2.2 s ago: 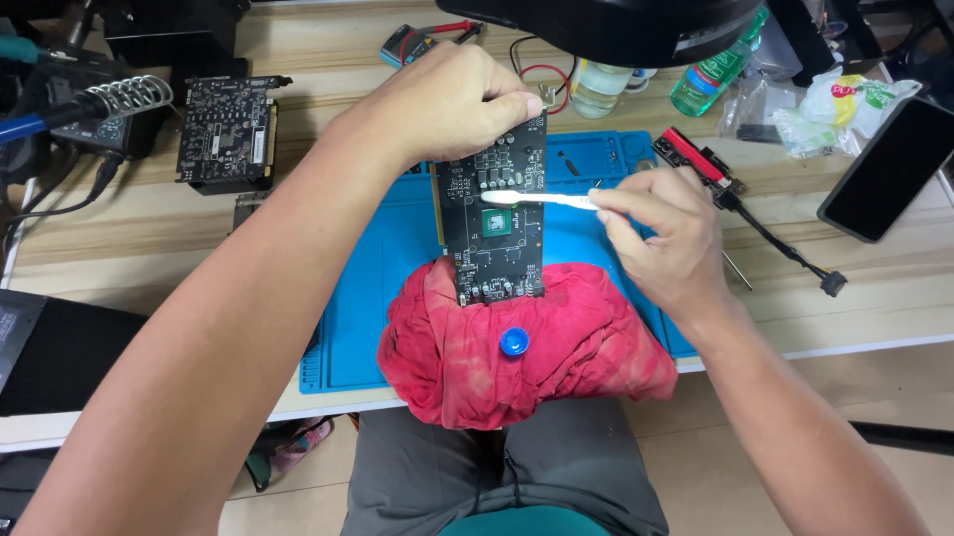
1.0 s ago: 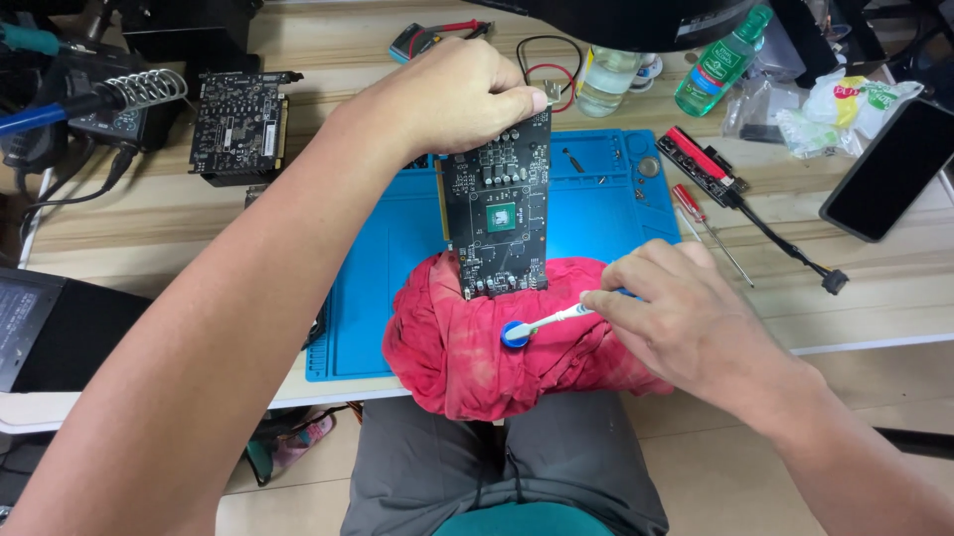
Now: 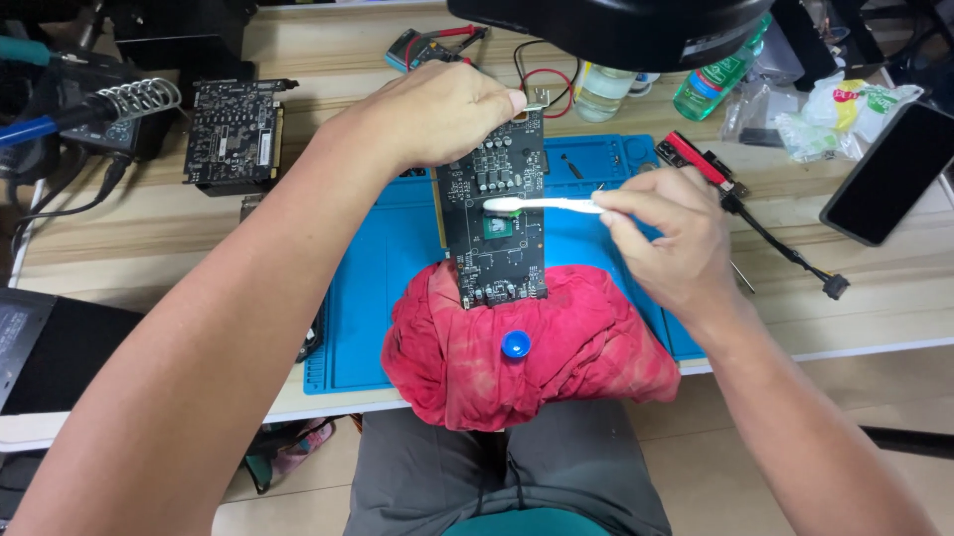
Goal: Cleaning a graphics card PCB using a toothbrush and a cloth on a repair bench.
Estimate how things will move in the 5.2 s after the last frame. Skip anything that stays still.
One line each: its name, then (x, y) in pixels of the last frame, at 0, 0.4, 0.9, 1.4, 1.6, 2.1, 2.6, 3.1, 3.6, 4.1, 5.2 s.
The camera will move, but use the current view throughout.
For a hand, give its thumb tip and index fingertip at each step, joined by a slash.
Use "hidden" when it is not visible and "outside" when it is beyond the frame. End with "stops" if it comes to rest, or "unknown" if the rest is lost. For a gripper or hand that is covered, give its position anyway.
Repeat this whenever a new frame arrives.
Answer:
black graphics card PCB: (493, 208) (490, 209) (489, 211) (496, 192) (482, 226) (452, 240) stops
white and blue toothbrush: (581, 205) (582, 258) (595, 250) (608, 315) (592, 320) (572, 318) (590, 244) (534, 213) (549, 215) (549, 216) (571, 316)
left hand: (525, 97)/(476, 141) (520, 95)/(463, 131) (517, 100)/(467, 141) (402, 133)/(422, 129) (360, 212)/(377, 190) (349, 251)/(359, 226) (349, 256)/(348, 226) (355, 249)/(354, 221) (357, 248)/(355, 223) (360, 249)/(357, 223) (353, 253)/(356, 226)
right hand: (613, 208)/(602, 200) (608, 250)/(600, 245) (614, 251)/(605, 250) (655, 310)/(639, 303) (636, 318)/(616, 317) (608, 314)/(593, 312) (619, 250)/(609, 238) (563, 217)/(550, 212) (575, 218)/(563, 217) (577, 222)/(565, 219) (608, 310)/(592, 313)

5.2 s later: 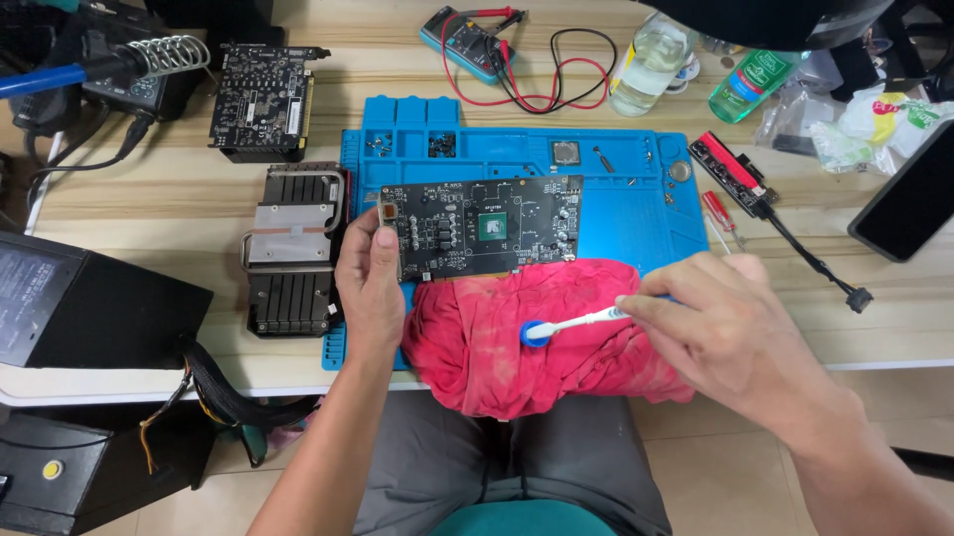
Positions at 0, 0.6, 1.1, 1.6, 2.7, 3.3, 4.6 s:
white and blue toothbrush: (605, 314) (561, 181) (555, 185) (619, 298) (613, 245) (592, 181) (615, 299)
right hand: (644, 311)/(627, 313) (590, 186)/(580, 180) (588, 189)/(577, 185) (660, 287)/(644, 289) (650, 247)/(634, 239) (617, 188)/(606, 184) (649, 299)/(633, 298)

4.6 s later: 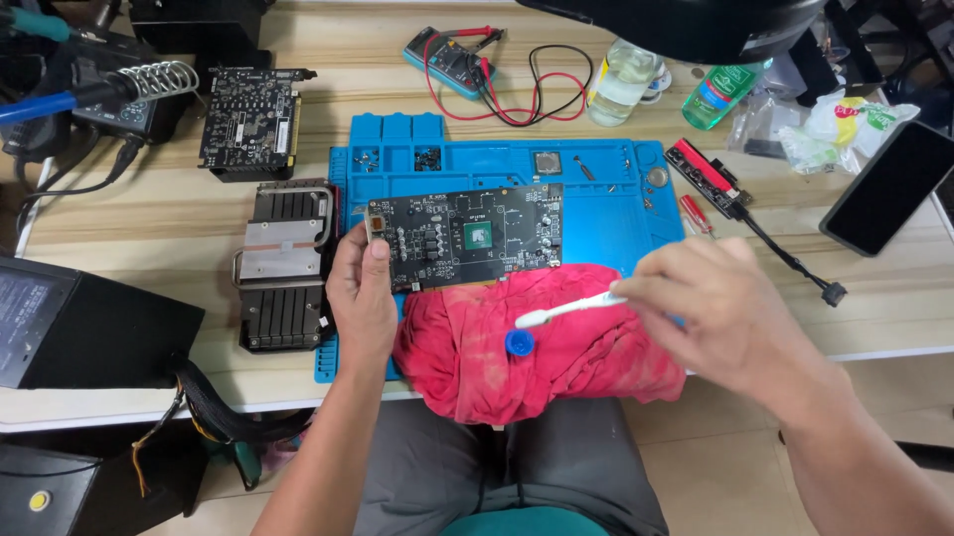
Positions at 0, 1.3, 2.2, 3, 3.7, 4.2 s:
black graphics card PCB: (464, 237) (464, 238) (463, 236) (463, 236) (455, 222) (506, 249)
white and blue toothbrush: (599, 301) (601, 309) (593, 227) (595, 239) (615, 311) (596, 322)
left hand: (378, 247)/(376, 222) (378, 247)/(375, 221) (377, 246)/(374, 222) (378, 243)/(375, 217) (363, 240)/(368, 218) (420, 250)/(420, 226)
right hand: (632, 299)/(617, 299) (635, 302)/(620, 303) (613, 237)/(606, 232) (620, 247)/(608, 245) (661, 311)/(642, 309) (633, 321)/(616, 321)

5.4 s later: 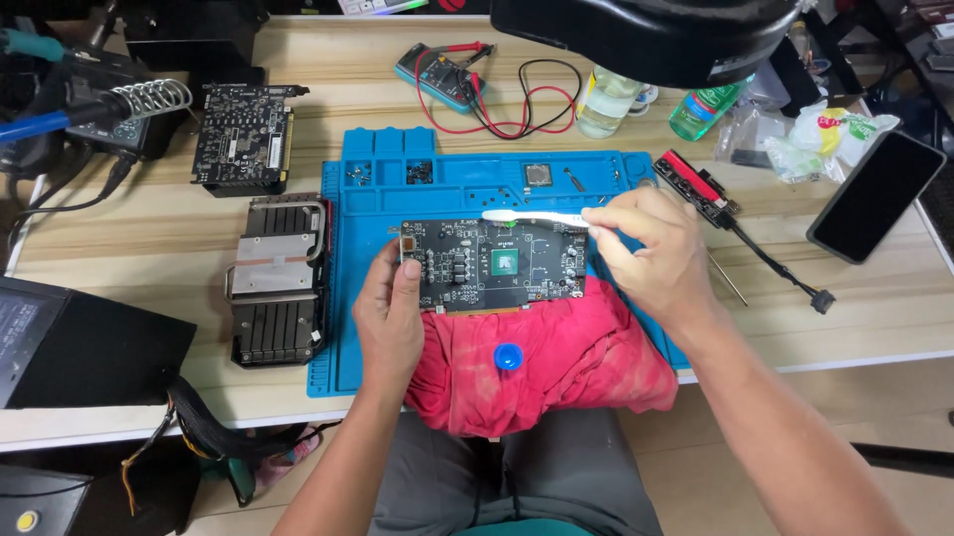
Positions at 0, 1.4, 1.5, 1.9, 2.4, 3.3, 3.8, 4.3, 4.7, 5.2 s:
white and blue toothbrush: (571, 220) (583, 350) (580, 352) (584, 338) (621, 251) (622, 234) (617, 245) (624, 267) (608, 329) (577, 349)
left hand: (414, 262)/(404, 236) (405, 262)/(414, 246) (407, 264)/(415, 248) (409, 261)/(413, 245) (404, 260)/(411, 245) (405, 263)/(409, 246) (415, 269)/(414, 248) (413, 269)/(413, 251) (407, 270)/(413, 259) (406, 271)/(415, 261)
right hand: (599, 228)/(588, 222) (611, 346)/(609, 352) (607, 348)/(607, 354) (615, 337)/(611, 341) (645, 265)/(635, 251) (647, 242)/(634, 234) (649, 254)/(638, 248) (648, 278)/(635, 273) (646, 322)/(634, 324) (610, 348)/(601, 351)

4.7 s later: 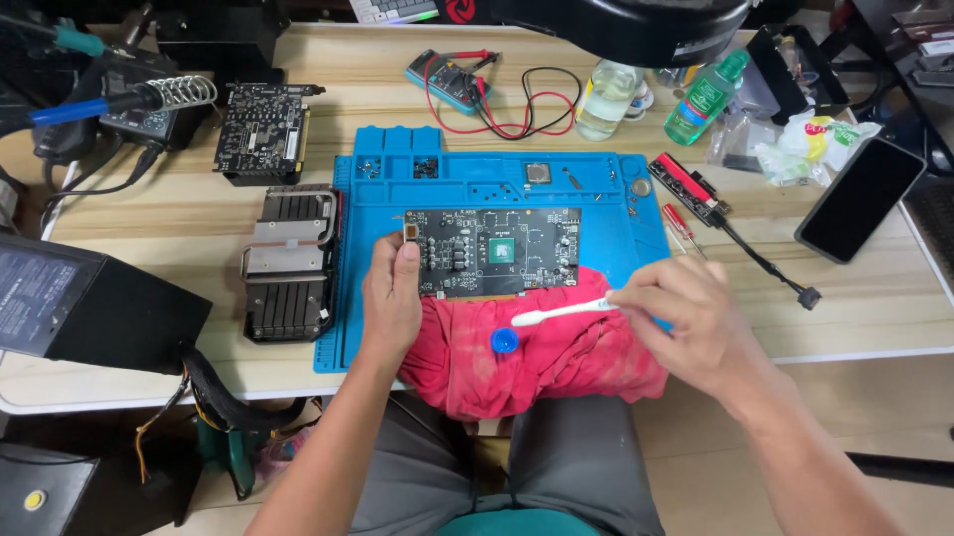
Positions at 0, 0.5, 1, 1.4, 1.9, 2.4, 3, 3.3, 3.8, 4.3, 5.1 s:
white and blue toothbrush: (593, 305) (564, 322) (588, 236) (561, 211) (587, 230) (571, 235) (572, 318) (560, 321) (579, 253) (577, 232) (577, 285)
right hand: (629, 298)/(618, 300) (594, 322)/(586, 323) (613, 247)/(603, 241) (589, 220)/(576, 213) (609, 239)/(599, 230) (601, 242)/(591, 240) (603, 311)/(585, 317) (596, 316)/(573, 316) (603, 260)/(593, 258) (599, 238)/(586, 237) (598, 288)/(588, 282)

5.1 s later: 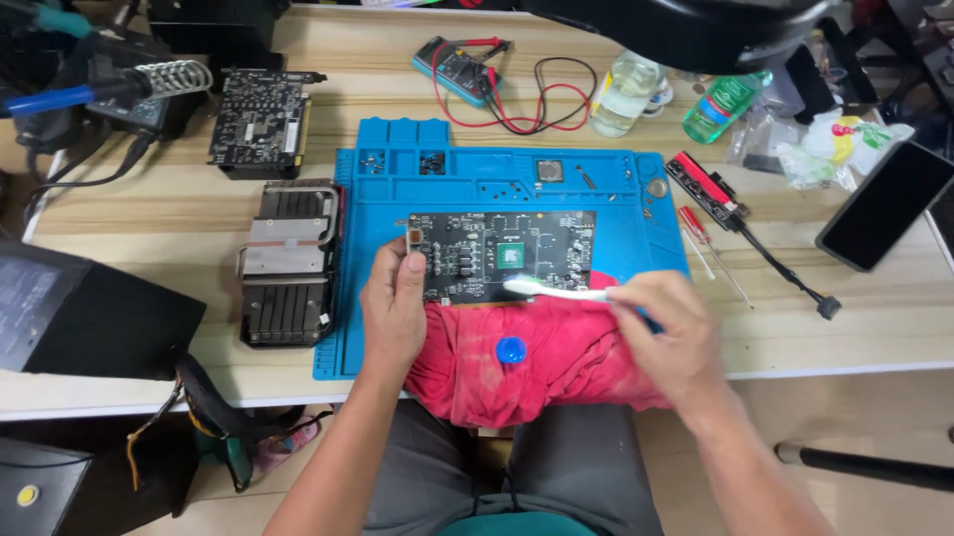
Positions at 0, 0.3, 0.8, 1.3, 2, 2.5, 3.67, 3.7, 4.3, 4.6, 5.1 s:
white and blue toothbrush: (593, 295) (597, 286) (621, 285) (650, 285) (637, 308) (681, 272) (679, 275) (683, 270) (648, 275) stops
blue bottle cap: (511, 350) (511, 350) (511, 350) (511, 350) (511, 350) (511, 350) (511, 350) (511, 350) (511, 350) (515, 349) (567, 324)
left hand: (415, 258)/(418, 245) (411, 256)/(418, 246) (412, 255)/(420, 248) (409, 255)/(419, 260) (408, 254)/(419, 264) (407, 250)/(419, 263) stops
right hand: (615, 298)/(606, 292) (617, 295)/(606, 293) (644, 298)/(635, 288) (672, 304)/(665, 290) (664, 319)/(658, 303) (701, 314)/(696, 293) (702, 310)/(699, 296) (702, 306)/(700, 292) (581, 331)/(582, 312) (508, 364)/(521, 325) (564, 333)/(568, 309)

